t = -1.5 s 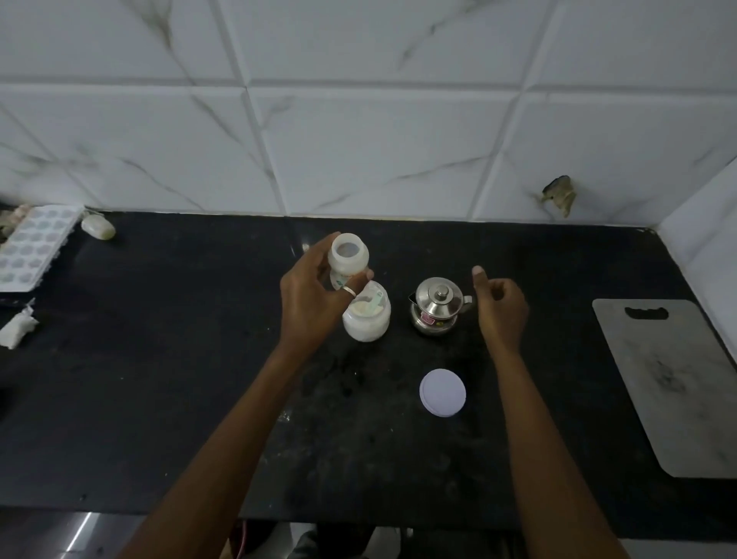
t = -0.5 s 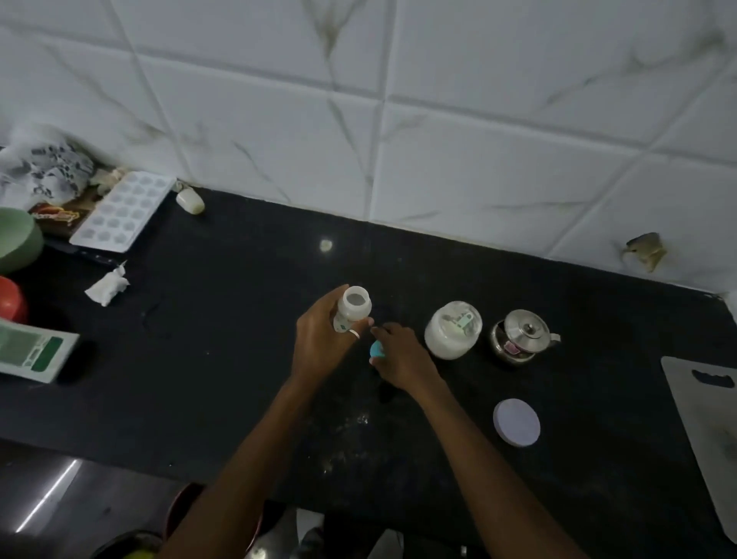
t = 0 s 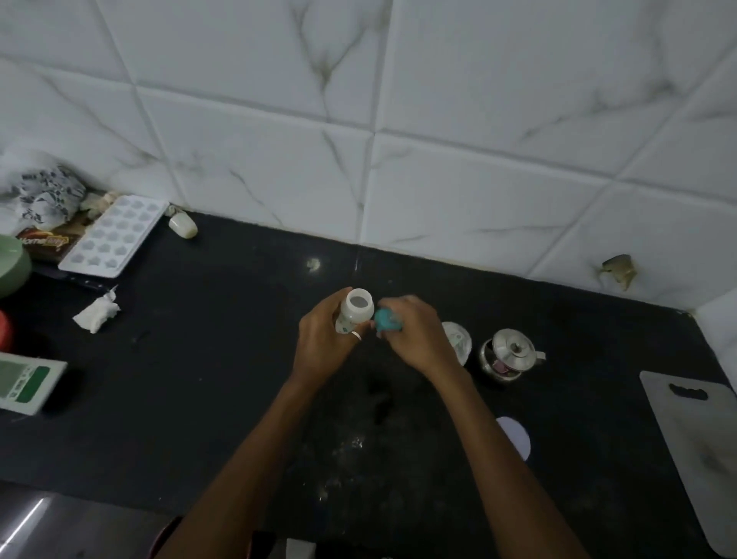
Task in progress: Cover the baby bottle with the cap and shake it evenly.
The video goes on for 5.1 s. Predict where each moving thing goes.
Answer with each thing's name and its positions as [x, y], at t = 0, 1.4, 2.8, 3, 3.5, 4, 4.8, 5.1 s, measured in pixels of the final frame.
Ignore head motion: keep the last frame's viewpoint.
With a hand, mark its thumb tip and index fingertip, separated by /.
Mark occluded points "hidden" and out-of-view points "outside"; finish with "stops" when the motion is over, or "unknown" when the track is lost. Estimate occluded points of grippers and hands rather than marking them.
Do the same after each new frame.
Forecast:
clear baby bottle: [355, 312] [414, 264] [428, 255] [433, 257] [501, 235] [512, 195] [483, 192] [456, 201]
blue bottle cap with nipple: [386, 319] [436, 247] [448, 229] [449, 224] [559, 198] [573, 161] [540, 149] [515, 151]
left hand: [373, 325]/[364, 298] [450, 277]/[424, 234] [459, 266]/[433, 230] [446, 257]/[436, 217] [444, 243]/[425, 204] [393, 199]/[386, 185] stops
right hand: [380, 335]/[378, 307] [448, 262]/[418, 232] [433, 235]/[456, 222] [424, 240]/[446, 223] [543, 198]/[526, 203] [562, 157]/[516, 170] [542, 149]/[498, 158] [518, 157]/[482, 164]

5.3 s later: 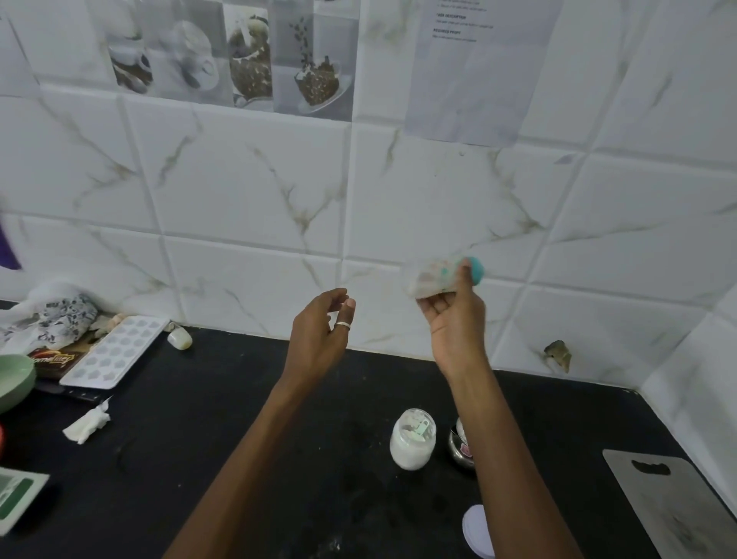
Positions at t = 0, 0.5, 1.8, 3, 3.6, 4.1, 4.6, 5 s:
clear baby bottle: [433, 278] [396, 300] [401, 294] [421, 275] [405, 282] [378, 293] [442, 262] [446, 266]
blue bottle cap with nipple: [473, 271] [424, 268] [432, 262] [453, 258] [438, 262] [409, 258] [476, 263] [484, 267]
right hand: [458, 264]/[437, 267] [421, 270]/[410, 275] [431, 265]/[414, 271] [456, 257]/[433, 258] [432, 260]/[409, 267] [412, 262]/[392, 266] [474, 253]/[450, 252] [472, 255]/[446, 255]

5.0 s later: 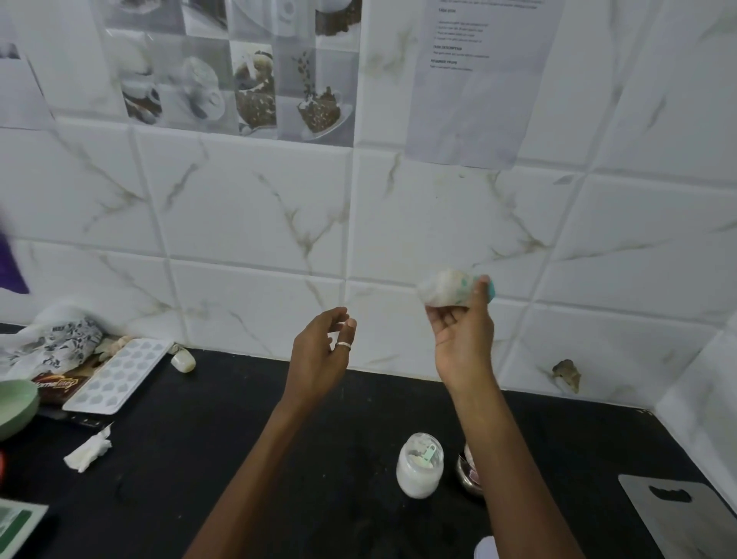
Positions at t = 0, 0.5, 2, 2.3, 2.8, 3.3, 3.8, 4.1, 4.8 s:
clear baby bottle: [449, 289] [389, 330] [404, 334] [402, 333] [429, 313] [402, 327] [445, 298] [447, 299] [436, 300]
blue bottle cap with nipple: [487, 289] [413, 291] [425, 297] [426, 294] [466, 286] [428, 289] [486, 281] [486, 283] [475, 281]
right hand: [474, 277]/[449, 277] [413, 300]/[400, 299] [420, 306]/[406, 302] [422, 303]/[410, 300] [457, 290]/[438, 289] [424, 299]/[413, 296] [475, 280]/[453, 278] [473, 279]/[452, 279] [464, 281]/[443, 279]

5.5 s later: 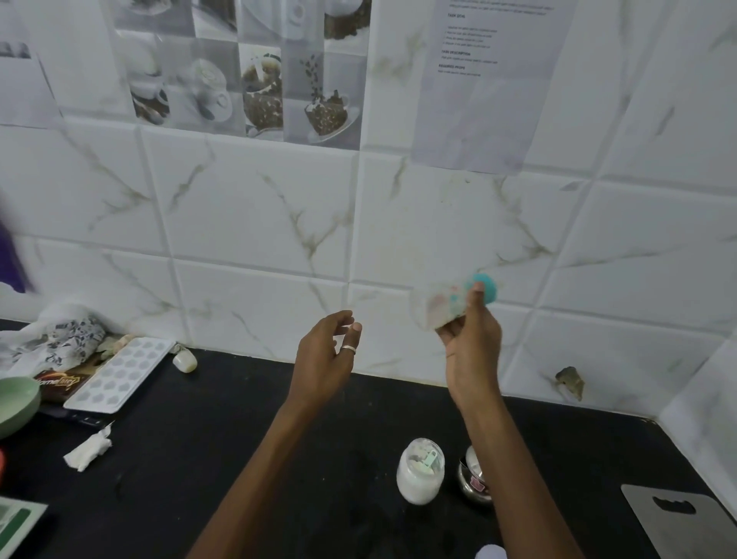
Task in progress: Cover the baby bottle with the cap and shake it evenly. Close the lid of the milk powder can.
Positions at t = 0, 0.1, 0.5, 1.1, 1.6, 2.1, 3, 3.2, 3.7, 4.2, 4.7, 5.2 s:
clear baby bottle: [441, 305] [394, 338] [391, 329] [429, 287] [384, 328] [405, 346] [355, 445] [354, 461] [359, 466] stops
blue bottle cap with nipple: [484, 288] [419, 297] [418, 291] [469, 265] [411, 287] [429, 317] [358, 425] [356, 441] [361, 446] stops
round lavender jar lid: [491, 553] [491, 553] [491, 553] [491, 553] [491, 553] [491, 553] [491, 553] [491, 553] [491, 553] [491, 553] [491, 553] outside
left hand: [354, 324]/[351, 312] [356, 325]/[353, 313] [353, 328]/[352, 309] [348, 320]/[345, 308] [348, 329]/[348, 309] [350, 329]/[350, 320] [358, 447]/[357, 420] [359, 456]/[356, 434] [363, 462]/[358, 438] [370, 494]/[326, 455] outside/[422, 506] outside/[446, 522]
right hand: [470, 287]/[450, 285] [417, 306]/[406, 304] [416, 298]/[404, 298] [460, 264]/[439, 267] [406, 295]/[396, 300] [420, 320]/[412, 326] [348, 443]/[361, 418] [348, 462]/[360, 434] [353, 467]/[364, 441] [343, 480]/[375, 454] [457, 552]/[469, 531] outside/[489, 551]

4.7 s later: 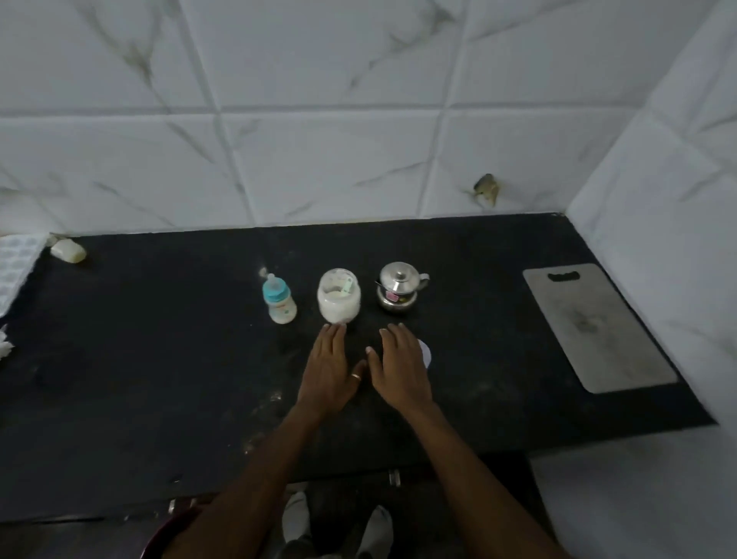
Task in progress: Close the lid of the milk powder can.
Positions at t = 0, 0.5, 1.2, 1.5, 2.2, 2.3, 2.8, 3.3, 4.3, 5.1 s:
round lavender jar lid: [423, 354] [409, 355] [386, 321] [352, 281] [335, 278] [334, 281] stops
left hand: [365, 362]/[340, 324] [385, 366]/[364, 331] [354, 343]/[332, 312] [336, 322]/[311, 290] [340, 306]/[325, 273] [340, 307]/[327, 276] [348, 313]/[329, 281] [347, 308]/[329, 278] [351, 325]/[334, 289] [342, 311]/[328, 279]
right hand: [370, 350]/[383, 332] [396, 368]/[403, 343] [374, 332]/[388, 305] [340, 293]/[352, 264] [328, 290]/[337, 254] [328, 293]/[335, 254] [324, 290]/[328, 261] [317, 292]/[319, 252] [333, 301]/[315, 266] [335, 299]/[313, 266]

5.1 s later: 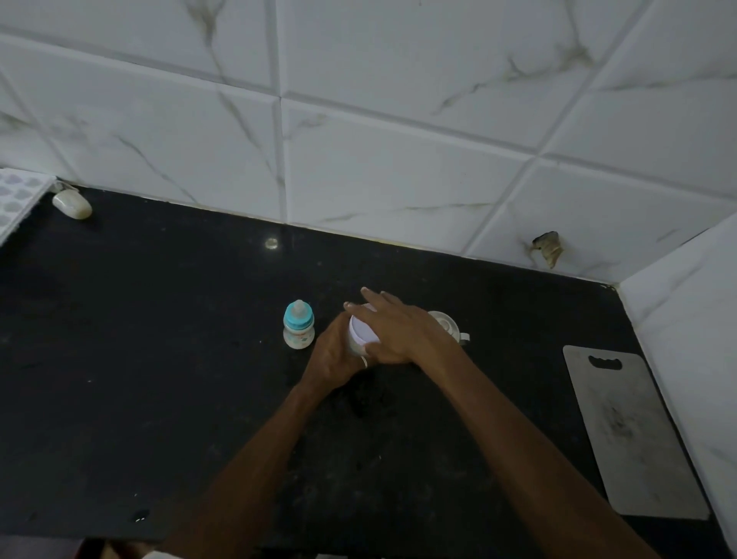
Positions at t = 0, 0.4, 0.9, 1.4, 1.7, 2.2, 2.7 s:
left hand: [366, 356]/[359, 314] [373, 356]/[358, 310] [372, 354]/[356, 317] [377, 350]/[358, 307] [372, 356]/[359, 312] [375, 353]/[360, 311] [381, 353]/[361, 308]
right hand: [366, 347]/[348, 299] [350, 328]/[371, 302] [365, 353]/[349, 308] [345, 322]/[368, 297] [351, 338]/[362, 288] [343, 333]/[360, 301] [344, 328]/[361, 300]

